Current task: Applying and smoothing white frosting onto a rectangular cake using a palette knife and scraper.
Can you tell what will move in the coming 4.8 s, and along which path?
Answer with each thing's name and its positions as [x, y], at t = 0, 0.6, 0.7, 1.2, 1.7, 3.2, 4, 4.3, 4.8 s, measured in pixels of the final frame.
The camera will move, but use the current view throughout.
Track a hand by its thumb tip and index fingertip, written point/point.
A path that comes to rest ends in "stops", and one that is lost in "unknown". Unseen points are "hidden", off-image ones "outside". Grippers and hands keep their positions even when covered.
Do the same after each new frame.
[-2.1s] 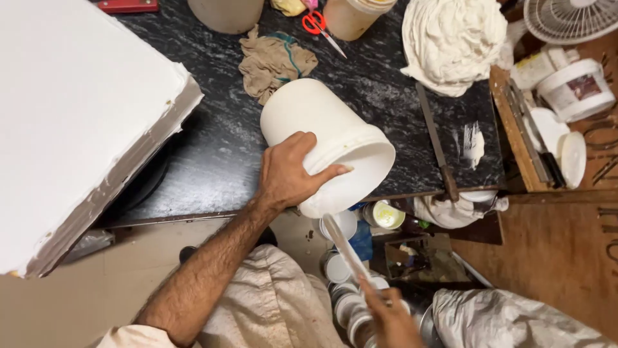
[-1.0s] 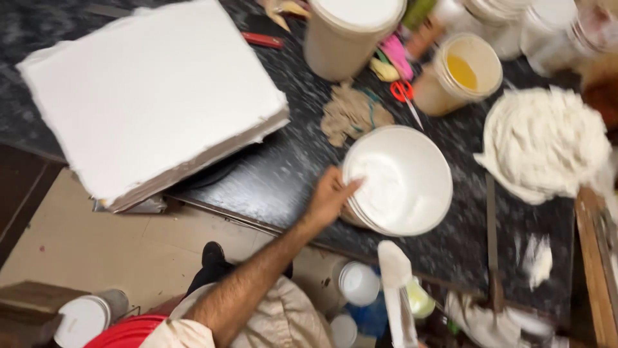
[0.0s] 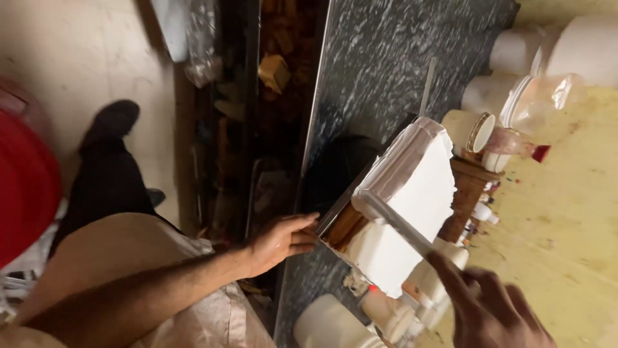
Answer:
blue-handled palette knife: hidden [409, 202] [393, 227] [383, 229] [401, 204] [397, 235] [381, 236] [386, 183] [368, 333]
rectangular white frosted cake: [396, 205] [403, 185] [405, 186] [401, 185] [394, 191] [384, 214] [379, 207] [380, 207] [392, 217]
left hand: [309, 220]/[321, 223] [309, 173]/[326, 203] [308, 172]/[325, 201] [304, 166]/[323, 194] [298, 162]/[322, 190] [309, 129]/[345, 148] [321, 123]/[347, 139] [322, 122]/[347, 138] [327, 137]/[344, 148]

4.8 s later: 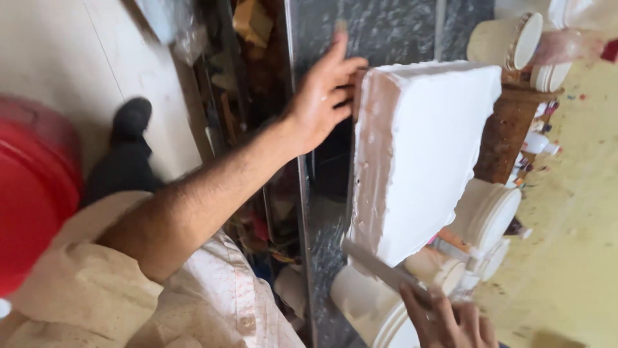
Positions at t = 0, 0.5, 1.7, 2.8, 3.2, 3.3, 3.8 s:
white frosting bucket: [375, 309] [375, 309] [394, 347] outside outside outside outside
blue-handled palette knife: [386, 274] outside outside outside outside outside outside
left hand: [337, 44]/[364, 68] [376, 321]/[365, 316] outside outside outside outside [442, 314]/[453, 294]
right hand: [438, 302]/[417, 282] outside outside outside outside outside outside

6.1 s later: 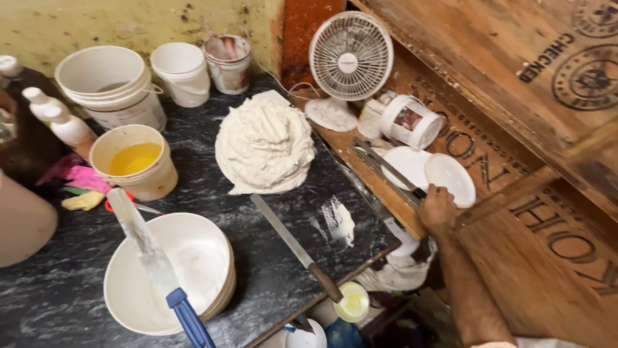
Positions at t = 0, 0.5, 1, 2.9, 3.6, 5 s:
long black-handled knife: [394, 171] [402, 165] [316, 286] hidden [172, 309] outside
right hand: [421, 201]/[429, 187] [419, 218]/[422, 201] outside unknown

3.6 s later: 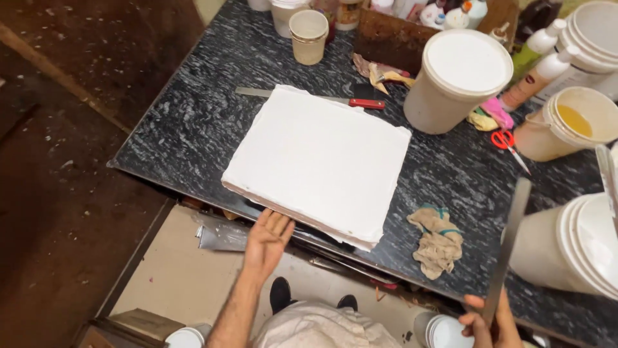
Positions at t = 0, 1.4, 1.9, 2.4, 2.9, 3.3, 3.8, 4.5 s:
rectangular white frosted cake: [319, 164] [314, 167] [307, 161] [313, 162] [300, 163] [299, 161] [303, 165] [305, 164]
long black-handled knife: [507, 246] [393, 193] [294, 228] [411, 216] [394, 213] [305, 223] [382, 178] [398, 180]
left hand: [285, 241]/[281, 214] [262, 263]/[275, 236] [291, 284]/[298, 246] [258, 255]/[270, 242] [272, 271]/[287, 240] [280, 275]/[291, 242] [284, 279]/[293, 244] [283, 260]/[292, 239]
right hand: [482, 319]/[501, 292] [411, 252]/[410, 227] [339, 283]/[330, 253] [429, 280]/[432, 255] [414, 275]/[414, 249] [354, 281]/[344, 254] [410, 230]/[404, 206] [423, 248]/[422, 222]

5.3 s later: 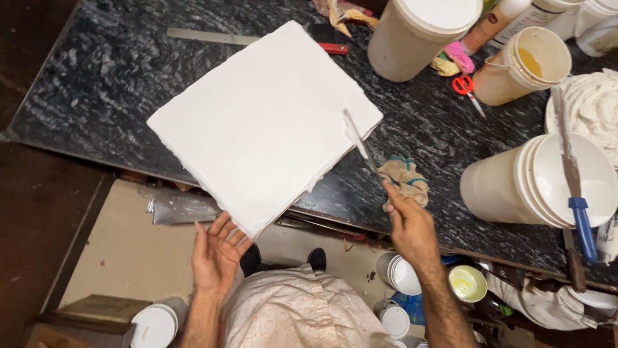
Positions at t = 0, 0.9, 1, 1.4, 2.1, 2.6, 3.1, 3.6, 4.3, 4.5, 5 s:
rectangular white frosted cake: [265, 126] [262, 130] [264, 131] [266, 129] [273, 121] [276, 123] [272, 121] [275, 119] [267, 116] [249, 117] [250, 118]
long black-handled knife: [365, 150] [370, 102] [374, 102] [317, 133] [338, 140] [391, 156] [324, 170] [336, 157] [413, 145] [519, 143] [555, 224]
left hand: [194, 225]/[231, 211] [189, 227]/[226, 209] [190, 227]/[225, 209] [200, 232]/[232, 213] [239, 228]/[291, 223] [199, 223]/[249, 213] [212, 225]/[259, 217] [218, 226]/[262, 218] [220, 220]/[227, 195] [188, 207]/[195, 190] [195, 201]/[215, 195]
right hand: [389, 206]/[386, 181] [393, 160]/[391, 136] [397, 158]/[395, 134] [361, 187]/[350, 162] [377, 211]/[370, 183] [412, 210]/[411, 186] [373, 226]/[364, 199] [370, 218]/[363, 190] [435, 213]/[439, 184] [499, 217]/[512, 194] [512, 280]/[537, 258]

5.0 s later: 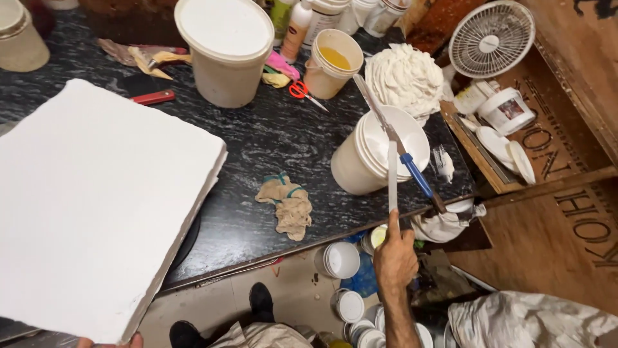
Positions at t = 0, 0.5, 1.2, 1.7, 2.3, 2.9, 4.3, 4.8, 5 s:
rectangular white frosted cake: [101, 208] [99, 200] [114, 207] [121, 214] [123, 211] [119, 209] [112, 210] [105, 210] [105, 212]
long black-handled knife: [393, 181] [342, 166] [247, 140] [198, 143] [136, 193] [188, 190] [101, 303] [229, 146] [225, 157]
left hand: [64, 337]/[94, 313] [40, 341]/[89, 300] [17, 339]/[63, 298] [2, 340]/[56, 300] [9, 345]/[56, 304] [11, 344]/[65, 297] outside/[67, 302] outside/[72, 298] outside/[72, 298]

